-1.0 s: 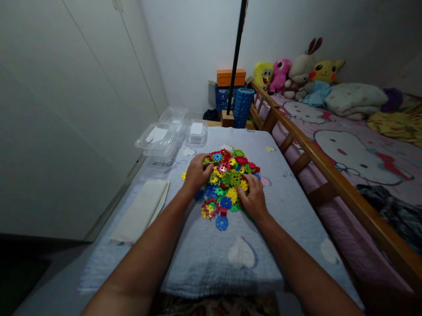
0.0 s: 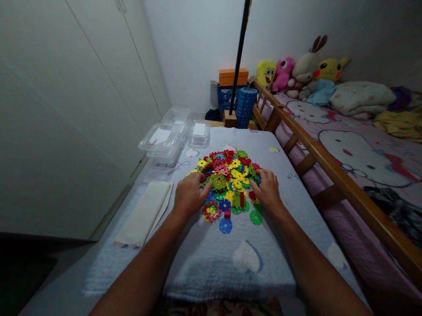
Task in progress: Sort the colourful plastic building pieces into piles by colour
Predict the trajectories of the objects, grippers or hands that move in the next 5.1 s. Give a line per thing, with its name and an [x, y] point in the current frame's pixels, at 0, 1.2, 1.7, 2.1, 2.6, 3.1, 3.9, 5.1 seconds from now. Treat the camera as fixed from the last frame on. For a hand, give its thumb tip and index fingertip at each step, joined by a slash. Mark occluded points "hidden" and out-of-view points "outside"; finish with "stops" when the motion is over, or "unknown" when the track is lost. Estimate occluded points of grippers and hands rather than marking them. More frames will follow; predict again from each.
left hand: [210, 183]/[205, 182] [238, 201]/[236, 176] [248, 186]/[242, 170] [248, 157]/[239, 158] [223, 154]/[221, 152] [201, 164]/[199, 158] [215, 178]/[208, 168] [223, 152]/[220, 146]
right hand: [251, 180]/[253, 172] [238, 179]/[239, 173] [249, 167]/[246, 171] unknown

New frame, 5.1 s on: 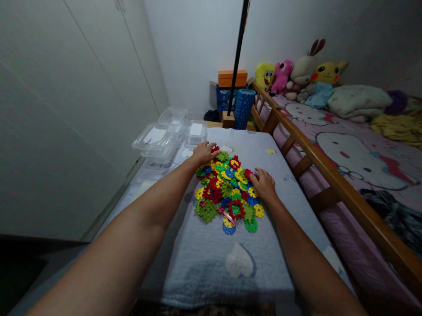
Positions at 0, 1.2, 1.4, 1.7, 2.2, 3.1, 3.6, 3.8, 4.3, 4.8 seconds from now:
heap of colourful plastic pieces: [226, 189] [217, 192] [217, 193] [220, 193] [220, 192] [221, 198] [222, 194] [220, 191] [220, 184] [218, 185]
left hand: [220, 153]/[216, 146] [198, 153]/[203, 153] [192, 155]/[194, 154] [202, 162]/[203, 162] [205, 160]/[205, 164] [220, 169]/[225, 168] [211, 225]/[207, 180] [214, 235]/[209, 187] [220, 210]/[211, 178] [198, 172]/[193, 168]
right hand: [251, 175]/[252, 170] [203, 181]/[201, 163] [219, 160]/[217, 158] [232, 156]/[230, 157] [231, 155]/[230, 160] [226, 169]/[223, 168] [243, 212]/[247, 183] [236, 230]/[239, 189] [231, 195]/[234, 176] [222, 232]/[225, 195]

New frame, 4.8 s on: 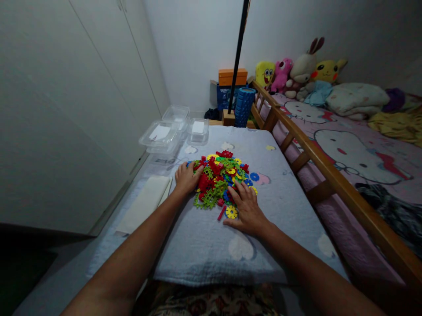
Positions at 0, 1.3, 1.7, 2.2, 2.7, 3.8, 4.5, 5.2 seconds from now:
small red square piece: hidden hidden hidden hidden hidden [254, 169] [253, 167] [233, 139]
right hand: [224, 223]/[226, 189] [208, 210]/[201, 206] [215, 197]/[209, 193] [254, 174]/[250, 168] [248, 175]/[243, 170] [257, 171]/[252, 166] [253, 168]/[256, 168] [234, 143]/[233, 140]

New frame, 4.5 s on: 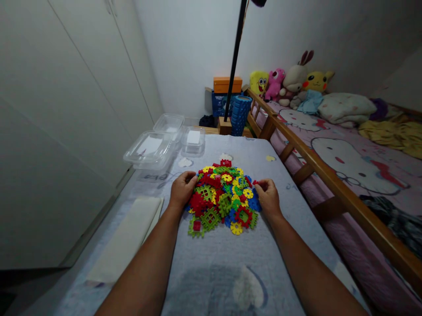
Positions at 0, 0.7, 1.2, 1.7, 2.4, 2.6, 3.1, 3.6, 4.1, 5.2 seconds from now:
small red square piece: [255, 183] [232, 150] [229, 150] stops
small red square piece: hidden hidden hidden hidden hidden hidden [233, 164] [230, 160] [232, 150] [229, 151]
right hand: [256, 184]/[259, 182] [233, 153]/[231, 150] unknown

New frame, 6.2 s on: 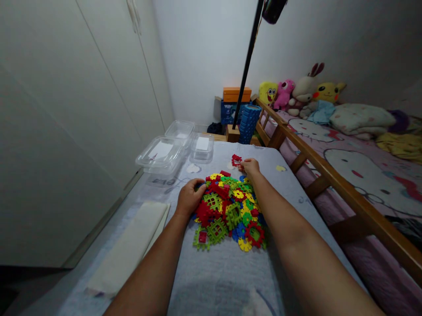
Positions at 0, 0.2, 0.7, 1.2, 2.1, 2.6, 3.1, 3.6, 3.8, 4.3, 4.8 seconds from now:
small red connector piece: [226, 174] [226, 174] [226, 174] [225, 173] [241, 161] hidden hidden hidden hidden hidden hidden
red stick piece: hidden hidden hidden hidden [226, 174] [226, 174] [231, 158] stops
red stick piece: hidden hidden hidden hidden hidden hidden [226, 174] [225, 171] [230, 165] [232, 160] [232, 161]
right hand: [236, 160]/[244, 161] [237, 163]/[242, 160] [238, 166]/[237, 163] [227, 177]/[228, 176] [243, 166]/[240, 165] [234, 167]/[230, 164] [232, 167]/[229, 165] [230, 174]/[229, 174] [235, 168]/[233, 168] [236, 162]/[234, 160] [238, 163]/[236, 155]

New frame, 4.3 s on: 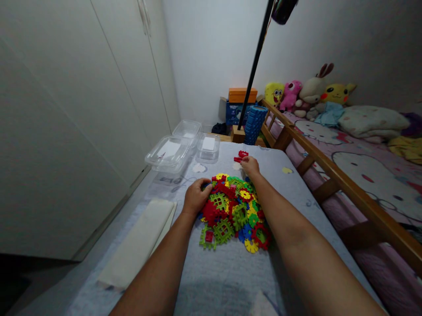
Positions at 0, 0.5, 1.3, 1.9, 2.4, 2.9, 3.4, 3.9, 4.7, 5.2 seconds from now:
green square frame piece: hidden hidden hidden hidden hidden hidden [256, 187] [255, 183] [266, 167] [263, 168]
right hand: [242, 163]/[240, 161] [244, 163]/[242, 156] [238, 167]/[233, 164] [241, 189]/[239, 183] [237, 191]/[231, 182] [261, 187]/[256, 182] [256, 193]/[252, 185] [256, 188]/[254, 183] [269, 172]/[269, 171] [267, 173]/[266, 171]

